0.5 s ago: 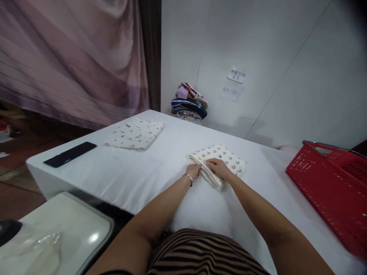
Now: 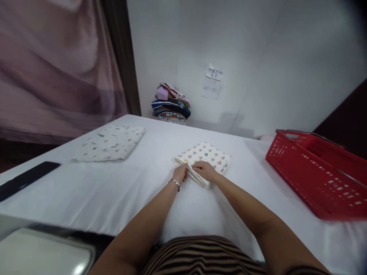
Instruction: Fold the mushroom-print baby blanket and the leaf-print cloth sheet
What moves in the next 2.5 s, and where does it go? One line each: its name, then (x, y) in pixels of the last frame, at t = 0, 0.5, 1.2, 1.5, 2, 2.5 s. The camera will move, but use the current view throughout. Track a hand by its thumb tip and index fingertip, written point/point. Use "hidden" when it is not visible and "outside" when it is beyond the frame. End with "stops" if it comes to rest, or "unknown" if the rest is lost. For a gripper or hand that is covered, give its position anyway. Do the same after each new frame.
white mushroom-print baby blanket: (203, 160) (201, 160) (201, 161) (201, 161) (205, 166) (205, 169)
right hand: (194, 168)/(190, 168) (206, 163)/(203, 159) (226, 156)/(227, 158) (226, 158)/(227, 161) (229, 167)/(229, 169) (199, 157)/(199, 150)

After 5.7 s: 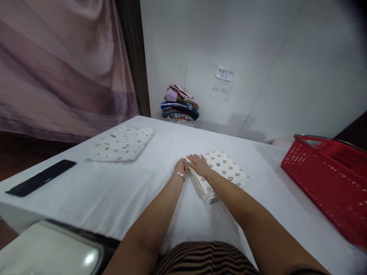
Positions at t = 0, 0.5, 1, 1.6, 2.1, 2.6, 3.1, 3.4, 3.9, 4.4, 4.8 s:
right hand: (188, 163)/(187, 157) (211, 158)/(211, 153) (212, 162)/(212, 157) (205, 180)/(203, 170) (205, 181)/(203, 171) (206, 183)/(204, 173) (207, 197)/(204, 187) (211, 193)/(206, 188) (208, 199)/(204, 192) (209, 199)/(205, 196) (208, 203)/(204, 197)

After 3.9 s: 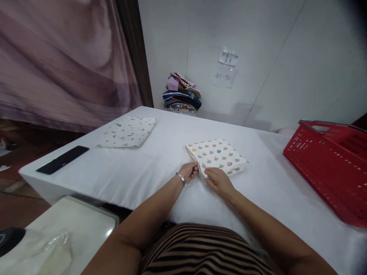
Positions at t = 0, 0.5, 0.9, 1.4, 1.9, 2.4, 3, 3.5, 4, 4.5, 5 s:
white mushroom-print baby blanket: (216, 157) (215, 157) (215, 157) (218, 156) (212, 158) (213, 158) (209, 151) stops
left hand: (198, 163)/(196, 166) (198, 160)/(195, 166) (197, 158)/(194, 163) (202, 154)/(202, 148) (199, 155)/(199, 149) (195, 149)/(191, 142) (192, 133)/(189, 128) (196, 158)/(197, 152) (190, 160)/(192, 157) (187, 161)/(190, 158) (200, 163)/(199, 154)
right hand: (206, 180)/(203, 173) (206, 180)/(203, 177) (206, 183)/(203, 178) (199, 186)/(196, 172) (219, 158)/(221, 151) (234, 151)/(235, 149) (228, 152)/(229, 156) (239, 159)/(236, 155) (235, 158)/(234, 155) (234, 163)/(234, 158) (212, 169)/(212, 158)

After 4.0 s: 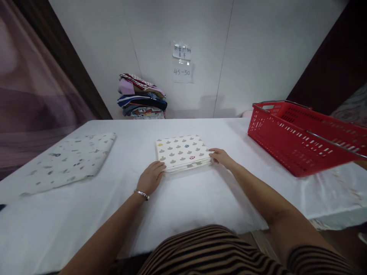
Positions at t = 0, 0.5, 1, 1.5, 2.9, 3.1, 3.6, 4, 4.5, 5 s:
white mushroom-print baby blanket: (182, 151) (182, 152) (182, 153) (182, 152) (189, 157) (190, 160) (186, 159) stops
left hand: (163, 171)/(166, 167) (160, 173)/(164, 169) (176, 171)/(173, 160) (179, 159)/(172, 152) (165, 159)/(162, 156) (165, 161)/(162, 163) (161, 166)/(160, 171) (157, 166)/(158, 170) (162, 173)/(161, 176) (159, 170)/(160, 166)
right hand: (209, 154)/(208, 151) (209, 159)/(209, 153) (190, 171)/(188, 160) (191, 173)/(187, 162) (201, 152)/(205, 145) (205, 156)/(211, 148) (165, 168)/(162, 159) (163, 168)/(161, 164) (163, 168)/(160, 165) (161, 173)/(161, 169)

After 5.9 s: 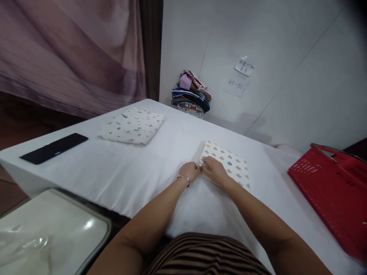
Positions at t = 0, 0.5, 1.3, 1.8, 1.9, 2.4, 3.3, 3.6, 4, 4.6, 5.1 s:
left hand: (200, 169)/(197, 171) (198, 163)/(197, 166) (197, 165)/(196, 168) (197, 166)/(196, 168) (197, 167)/(196, 168) (215, 164)/(215, 156) (216, 166)/(213, 159) (230, 180)/(231, 177) (232, 181)/(231, 181) (230, 184)/(230, 184) (231, 185)/(229, 184)
right hand: (205, 167)/(200, 164) (206, 168)/(202, 164) (203, 150)/(204, 143) (203, 160)/(203, 151) (204, 169)/(203, 158) (204, 181)/(204, 166) (260, 185)/(255, 181) (250, 195)/(247, 188) (252, 194)/(246, 191) (249, 195)/(243, 192) (248, 186)/(250, 194)

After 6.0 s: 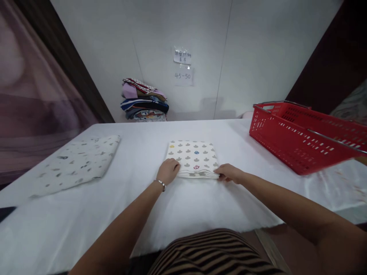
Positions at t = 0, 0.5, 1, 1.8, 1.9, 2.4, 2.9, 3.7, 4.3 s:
left hand: (179, 165)/(179, 167) (187, 170)/(187, 173) (196, 170)/(196, 170) (198, 171)/(199, 163) (198, 172)/(198, 164) (190, 160)/(189, 155) (187, 159)/(184, 152) (184, 151)/(177, 146) (181, 151)/(175, 145)
right hand: (213, 172)/(216, 173) (223, 167)/(225, 165) (214, 168)/(211, 168) (216, 174)/(212, 177) (213, 172)/(209, 175) (195, 169)/(194, 159) (201, 150)/(203, 143) (196, 148)/(200, 141) (193, 147)/(195, 141)

